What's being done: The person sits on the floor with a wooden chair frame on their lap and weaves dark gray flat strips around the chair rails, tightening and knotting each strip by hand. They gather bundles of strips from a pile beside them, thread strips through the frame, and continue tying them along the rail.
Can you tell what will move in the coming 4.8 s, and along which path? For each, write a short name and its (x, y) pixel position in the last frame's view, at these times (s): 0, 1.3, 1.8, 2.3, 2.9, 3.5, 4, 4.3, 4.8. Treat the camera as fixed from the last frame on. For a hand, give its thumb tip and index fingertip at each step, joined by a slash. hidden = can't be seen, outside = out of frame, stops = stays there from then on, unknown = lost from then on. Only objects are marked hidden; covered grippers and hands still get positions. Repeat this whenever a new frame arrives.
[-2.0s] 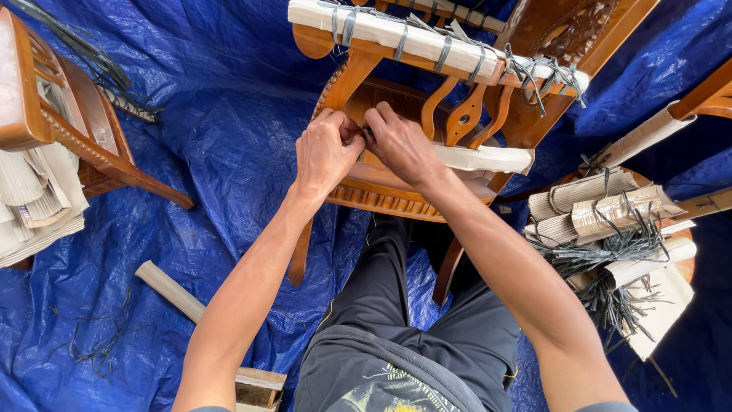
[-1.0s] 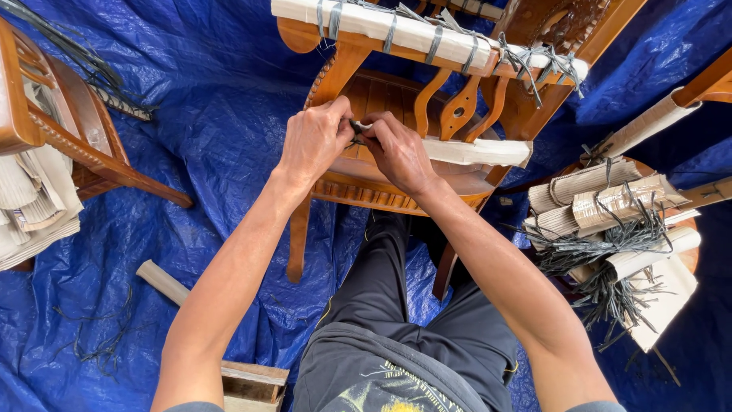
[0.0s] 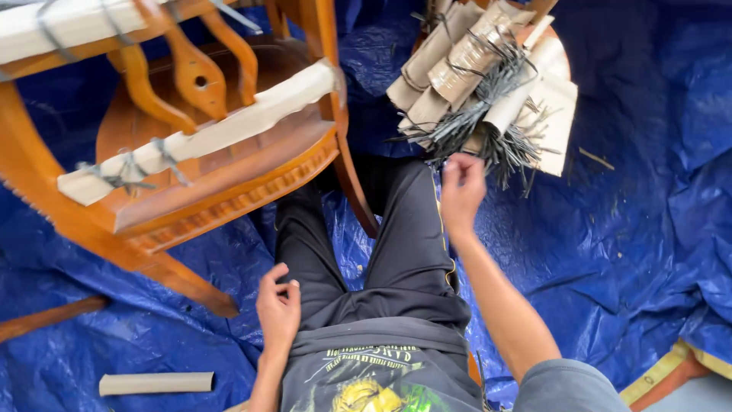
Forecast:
bundle of dark gray strips: (480, 100) (454, 87) (425, 134) (362, 173) (365, 184) (446, 153) (475, 76) stops
dark gray flat strip: hidden hidden hidden (315, 176) (307, 183) (171, 198) (263, 231) (311, 221) (336, 186)
left hand: (288, 280)/(277, 267) (318, 268)/(313, 252) (319, 225)/(314, 214) (344, 183)/(357, 180) (347, 198)/(350, 193) (168, 193)/(185, 185) (280, 250)/(292, 246) (313, 254)/(319, 255) (320, 255)/(318, 250)
right hand: (448, 165)/(450, 162) (439, 88)/(459, 80) (412, 170)/(432, 139) (372, 227)/(371, 210) (361, 214)/(354, 209) (443, 148)/(431, 160) (434, 115)/(433, 116) (323, 204)/(304, 210) (341, 194)/(329, 199)

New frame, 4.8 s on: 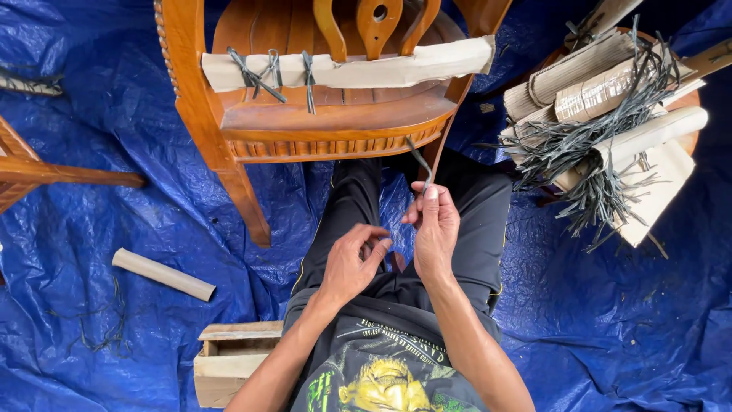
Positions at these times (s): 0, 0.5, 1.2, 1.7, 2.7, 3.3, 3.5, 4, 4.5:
dark gray flat strip: (428, 177) (436, 154) (404, 132) (413, 78) (403, 114) (416, 77) (420, 77) (411, 85) (417, 70)
left hand: (385, 238)/(384, 232) (406, 66)/(417, 46) (390, 74)/(404, 44) (395, 72)/(408, 40) (396, 63)/(405, 40) (408, 54)/(411, 47) (407, 60)/(410, 50) (401, 67)/(411, 54) (404, 71)/(412, 64)
right hand: (430, 188)/(415, 188) (432, 160)/(421, 166) (399, 75)/(392, 78) (432, 42)/(412, 63) (419, 56)/(415, 78) (418, 59)/(412, 76) (418, 61)/(413, 82) (406, 98)/(393, 104) (441, 18)/(432, 36)

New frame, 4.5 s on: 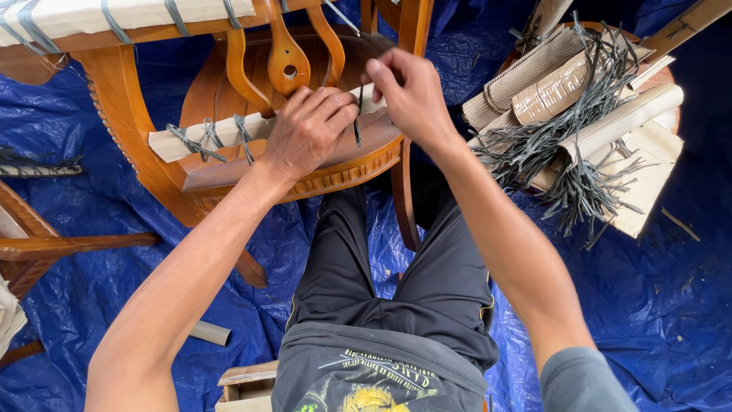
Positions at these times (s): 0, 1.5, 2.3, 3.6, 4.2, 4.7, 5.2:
dark gray flat strip: (359, 112) (367, 94) (366, 121) (367, 118) (382, 105) (374, 107) (372, 104)
left hand: (347, 116)/(351, 109) (344, 104)/(349, 90) (353, 107)/(363, 81) (343, 73)/(352, 51) (385, 89)/(400, 66) (349, 102)/(371, 56) (354, 99)/(367, 88)
right hand: (372, 63)/(370, 79) (335, 122)/(324, 118) (378, 143)/(383, 150) (373, 125)/(365, 118) (370, 106)/(367, 109) (364, 111)/(362, 109) (368, 101)/(380, 98)

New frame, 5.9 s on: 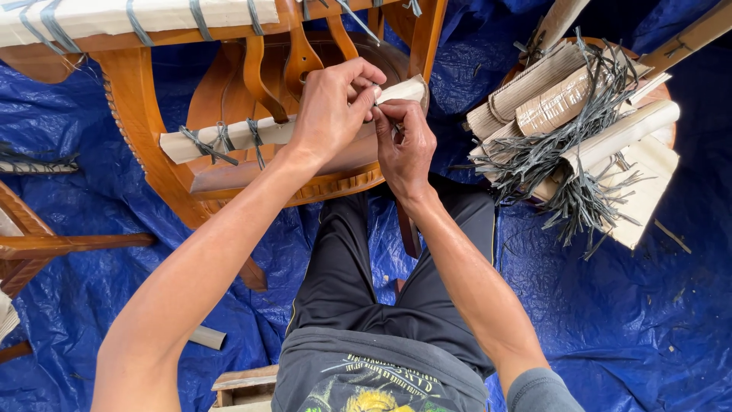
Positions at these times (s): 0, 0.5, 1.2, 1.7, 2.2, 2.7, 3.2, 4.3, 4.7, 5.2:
left hand: (377, 89)/(380, 79) (386, 79)/(388, 51) (358, 105)/(350, 94) (362, 135)/(368, 157) (355, 144)/(354, 166) (368, 76)/(353, 91) (368, 121)/(356, 113) (365, 105)/(357, 84) (364, 105)/(367, 95) (351, 106)/(351, 98)
right hand: (374, 112)/(385, 112) (385, 118)/(391, 110) (367, 104)/(372, 96) (368, 94)/(382, 95) (365, 85)/(379, 91) (364, 98)/(369, 103) (369, 92)/(379, 110) (372, 107)/(377, 95) (376, 106)/(384, 99) (386, 108)/(394, 106)

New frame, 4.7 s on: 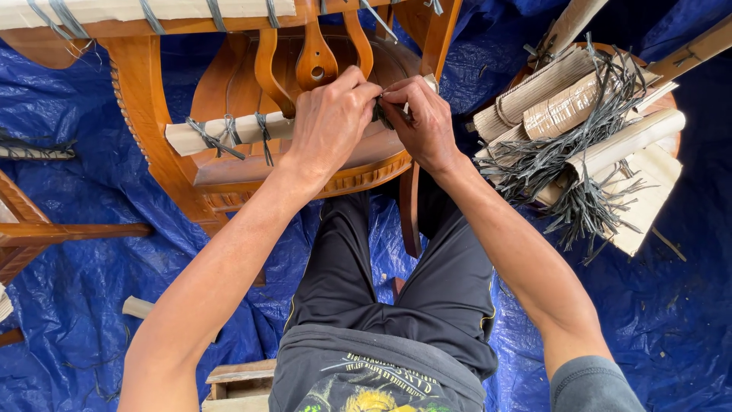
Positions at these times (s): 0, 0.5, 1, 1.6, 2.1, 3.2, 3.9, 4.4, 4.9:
bundle of dark gray strips: (582, 130) (582, 130) (582, 130) (582, 130) (587, 144) (365, 298) (337, 249) (343, 215) (351, 218)
dark gray flat strip: (380, 108) (377, 106) (382, 114) (364, 119) stops
dark gray flat strip: hidden hidden hidden hidden hidden hidden (312, 205) (285, 202) (292, 199)
left hand: (371, 102)/(374, 93) (357, 103)/(358, 95) (368, 113)/(371, 94) (357, 272)/(356, 259) (364, 260)/(365, 252) (346, 292)/(343, 278) (344, 255)/(340, 253) (333, 228)/(335, 222) (331, 218)/(348, 207)
right hand: (382, 104)/(391, 97) (393, 106)/(401, 105) (401, 149)/(407, 143) (559, 153)/(573, 145) (568, 134)/(576, 141) (372, 277)/(361, 272) (353, 265)/(350, 259) (359, 239)/(354, 237) (361, 238)/(353, 227)

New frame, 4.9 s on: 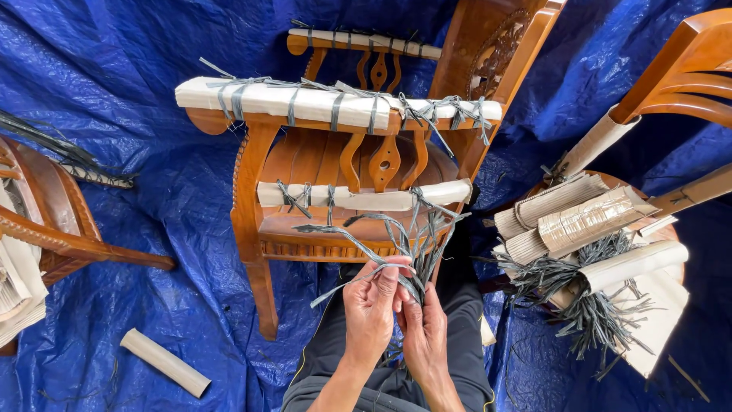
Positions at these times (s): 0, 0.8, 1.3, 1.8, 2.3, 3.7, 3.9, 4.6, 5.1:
bundle of dark gray strips: (417, 272) (414, 274) (415, 274) (414, 276) (412, 277) (607, 263) stops
dark gray flat strip: (364, 247) (360, 258) (369, 250) (360, 249) (359, 251) (405, 233) (423, 211) (440, 209) (426, 235)
left hand: (395, 270)/(408, 263) (357, 254)/(373, 252) (384, 259)/(394, 251) (389, 263)/(403, 258) (368, 253)/(383, 245) (421, 243)/(431, 241) (445, 233)/(451, 230) (429, 195)/(449, 178) (420, 190)/(454, 160)
right hand: (407, 294)/(400, 283) (406, 294)/(398, 297) (408, 294)/(400, 293) (406, 295)/(399, 297) (405, 295)/(397, 299) (493, 259)/(481, 246) (444, 253)/(435, 255) (445, 211)/(435, 212) (425, 193)/(422, 196)

